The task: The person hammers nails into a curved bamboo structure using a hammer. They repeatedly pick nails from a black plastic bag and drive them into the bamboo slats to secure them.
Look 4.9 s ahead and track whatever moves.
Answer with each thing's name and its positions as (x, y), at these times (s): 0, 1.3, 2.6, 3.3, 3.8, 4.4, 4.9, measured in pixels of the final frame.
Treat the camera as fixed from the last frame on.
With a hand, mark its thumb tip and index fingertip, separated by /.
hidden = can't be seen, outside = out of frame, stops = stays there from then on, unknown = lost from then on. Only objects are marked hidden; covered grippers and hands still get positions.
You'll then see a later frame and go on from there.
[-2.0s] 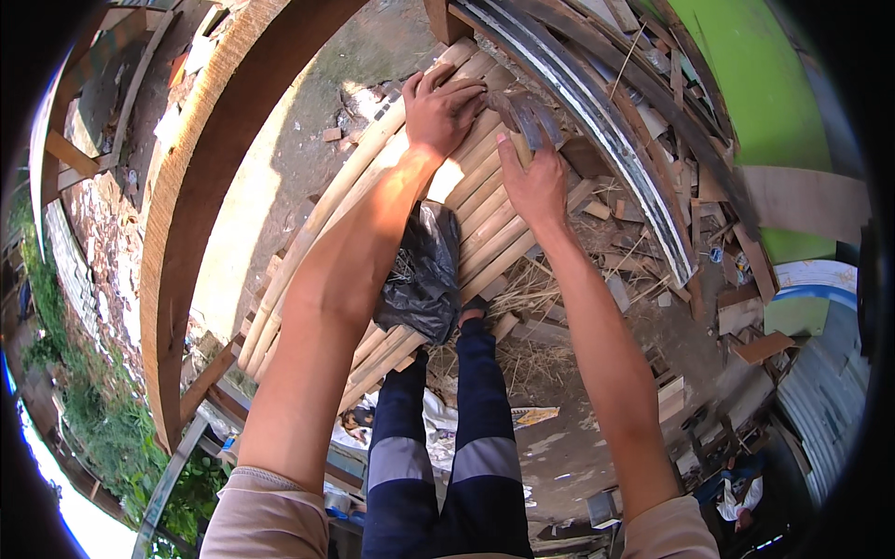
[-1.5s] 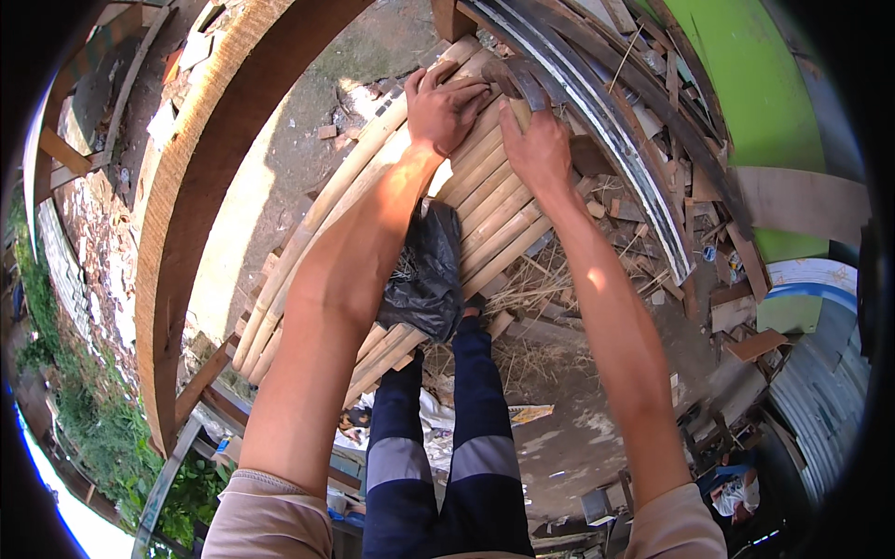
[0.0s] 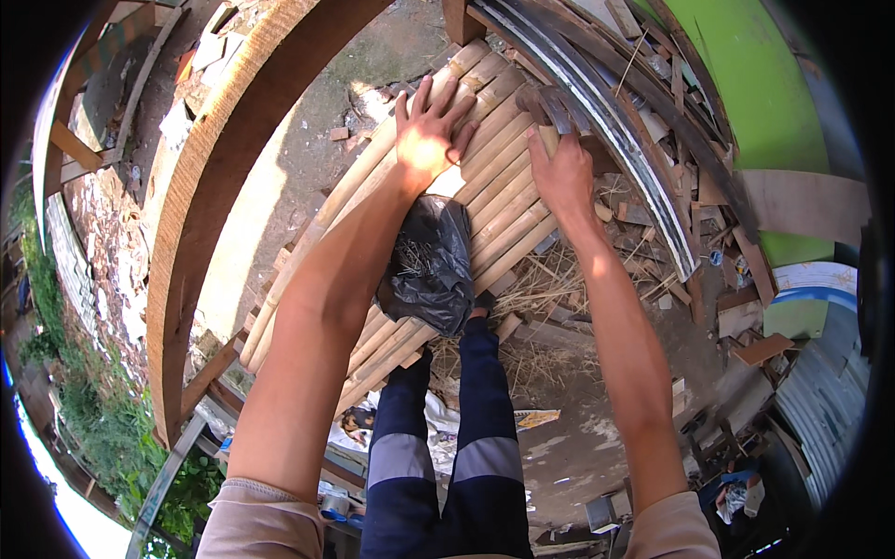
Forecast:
claw hammer with wooden handle: (551, 127) (543, 103) (524, 102) (525, 93) (513, 99) (539, 181) (532, 177)
left hand: (476, 124)/(472, 98) (475, 123)/(473, 103) (473, 124)/(471, 104) (471, 123)/(469, 103) (472, 125)/(471, 104) (475, 122)/(475, 100) (405, 239)/(400, 235)
right hand: (531, 133)/(555, 118) (512, 103)/(528, 83) (515, 118)/(528, 100) (512, 111)/(526, 94) (510, 118)/(523, 107) (506, 182)/(516, 189) (505, 175)/(511, 180)

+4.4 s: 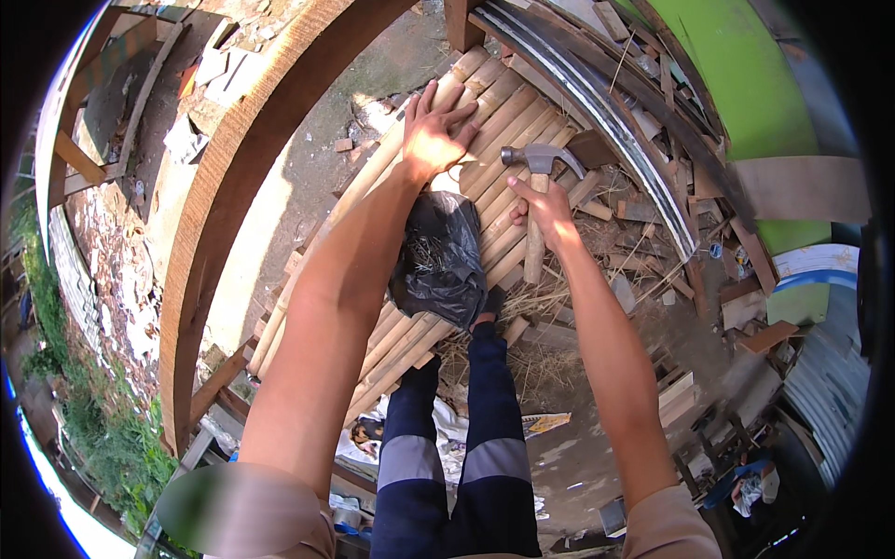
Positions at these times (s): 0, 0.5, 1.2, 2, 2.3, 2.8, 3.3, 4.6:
small steel nail: hidden hidden hidden hidden hidden (444, 219) (475, 131) (499, 111)
left hand: (477, 126)/(475, 106) (415, 237)/(410, 235) (413, 265)/(401, 256) (412, 257)/(406, 264) (406, 256)/(401, 264) (442, 207)/(441, 212) (467, 120)/(476, 122) (500, 114)/(497, 106)

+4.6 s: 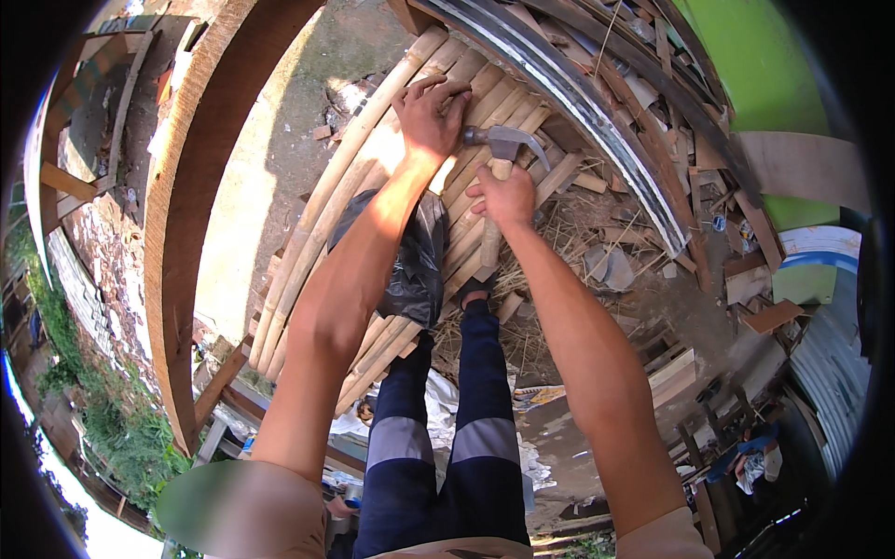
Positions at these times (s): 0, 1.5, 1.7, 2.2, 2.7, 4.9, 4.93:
claw hammer with wooden handle: (501, 165) (500, 168) (500, 168) (509, 166) (515, 111) (522, 110) (524, 112)
left hand: (468, 96)/(465, 87) (470, 94)/(464, 86) (470, 95)/(465, 86) (471, 95)/(460, 69) (475, 97)/(464, 63) (457, 90)/(450, 66) (453, 90)/(446, 69)
right hand: (477, 165)/(482, 173) (477, 165)/(479, 175) (477, 165)/(478, 174) (481, 159)/(488, 171) (485, 112)/(513, 106) (495, 113)/(513, 94) (497, 118)/(515, 101)

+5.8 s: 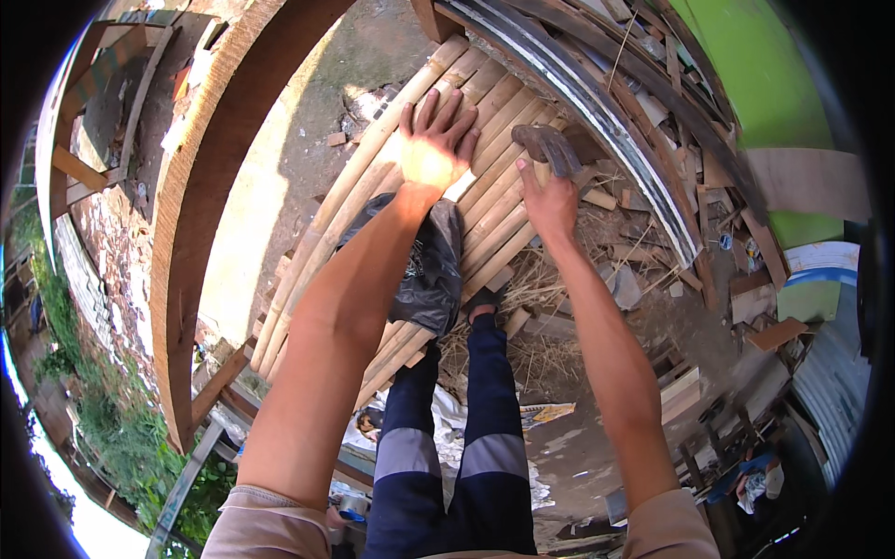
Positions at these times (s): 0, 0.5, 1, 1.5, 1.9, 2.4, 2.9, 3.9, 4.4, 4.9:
claw hammer with wooden handle: (544, 164) (545, 162) (539, 160) (539, 158) (541, 160) (542, 160) (543, 162) (546, 157) (541, 121) (539, 120)
left hand: (475, 131)/(474, 111) (477, 133)/(476, 114) (478, 131)/(477, 110) (478, 127)/(476, 108) (498, 79)/(503, 64) (505, 80)/(517, 57) (509, 78)/(520, 47) (469, 140)/(467, 117) stops
right hand: (519, 163)/(539, 141) (519, 161)/(540, 137) (514, 158)/(536, 135) (513, 156)/(535, 136) (516, 153)/(535, 145) (518, 155)/(537, 146) (519, 156)/(539, 150) (520, 155)/(539, 146) (513, 121)/(530, 98) (507, 122)/(527, 103)

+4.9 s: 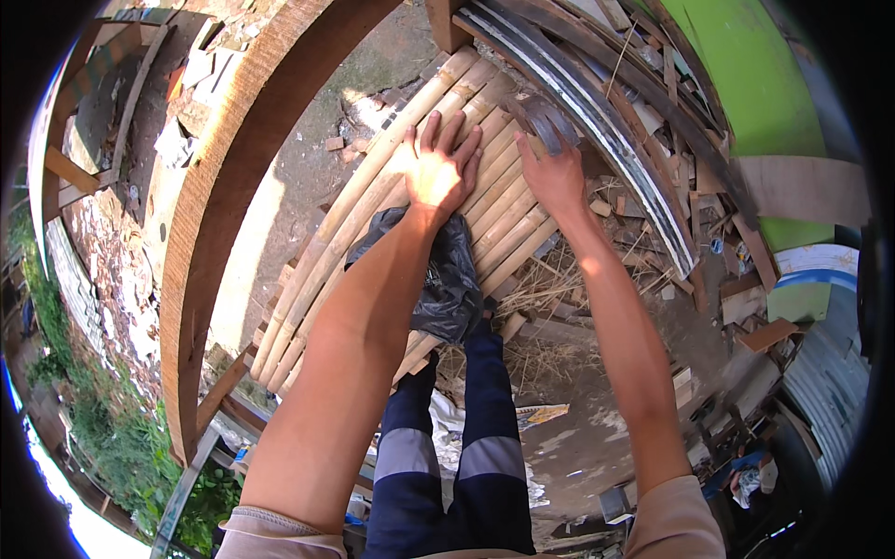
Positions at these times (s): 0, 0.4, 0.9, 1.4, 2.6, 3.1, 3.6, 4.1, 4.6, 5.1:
claw hammer with wooden handle: (544, 134) (528, 133) (547, 146) (540, 130) (539, 182) stops
left hand: (477, 153)/(479, 129) (476, 152)/(478, 130) (476, 152)/(477, 130) (474, 153)/(475, 129) (472, 153)/(472, 128) (436, 166)/(434, 152) (402, 281)/(401, 269) (403, 276)/(394, 268) (409, 266)/(400, 262) (409, 265)/(403, 259)
right hand: (513, 136)/(532, 116) (510, 144)/(529, 130) (520, 138)/(527, 119) (527, 138)/(533, 122) (515, 178)/(527, 181) (514, 179)/(517, 191) stops

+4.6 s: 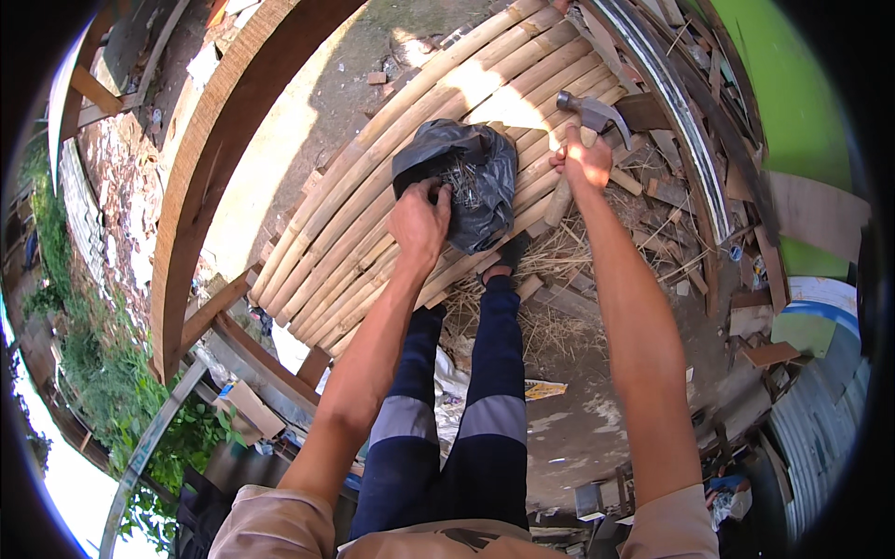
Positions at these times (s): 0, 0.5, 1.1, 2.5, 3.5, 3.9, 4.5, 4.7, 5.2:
claw hammer with wooden handle: (587, 136) (587, 136) (585, 137) (576, 136) (568, 144) (570, 144) (569, 143) (569, 144) (584, 148)
small steel nail: hidden hidden (426, 192) (516, 115) (562, 68) stops
left hand: (447, 188)/(437, 184) (447, 187)/(440, 182) (431, 193)/(428, 188) (520, 120)/(515, 106) (565, 71)/(557, 64) stops

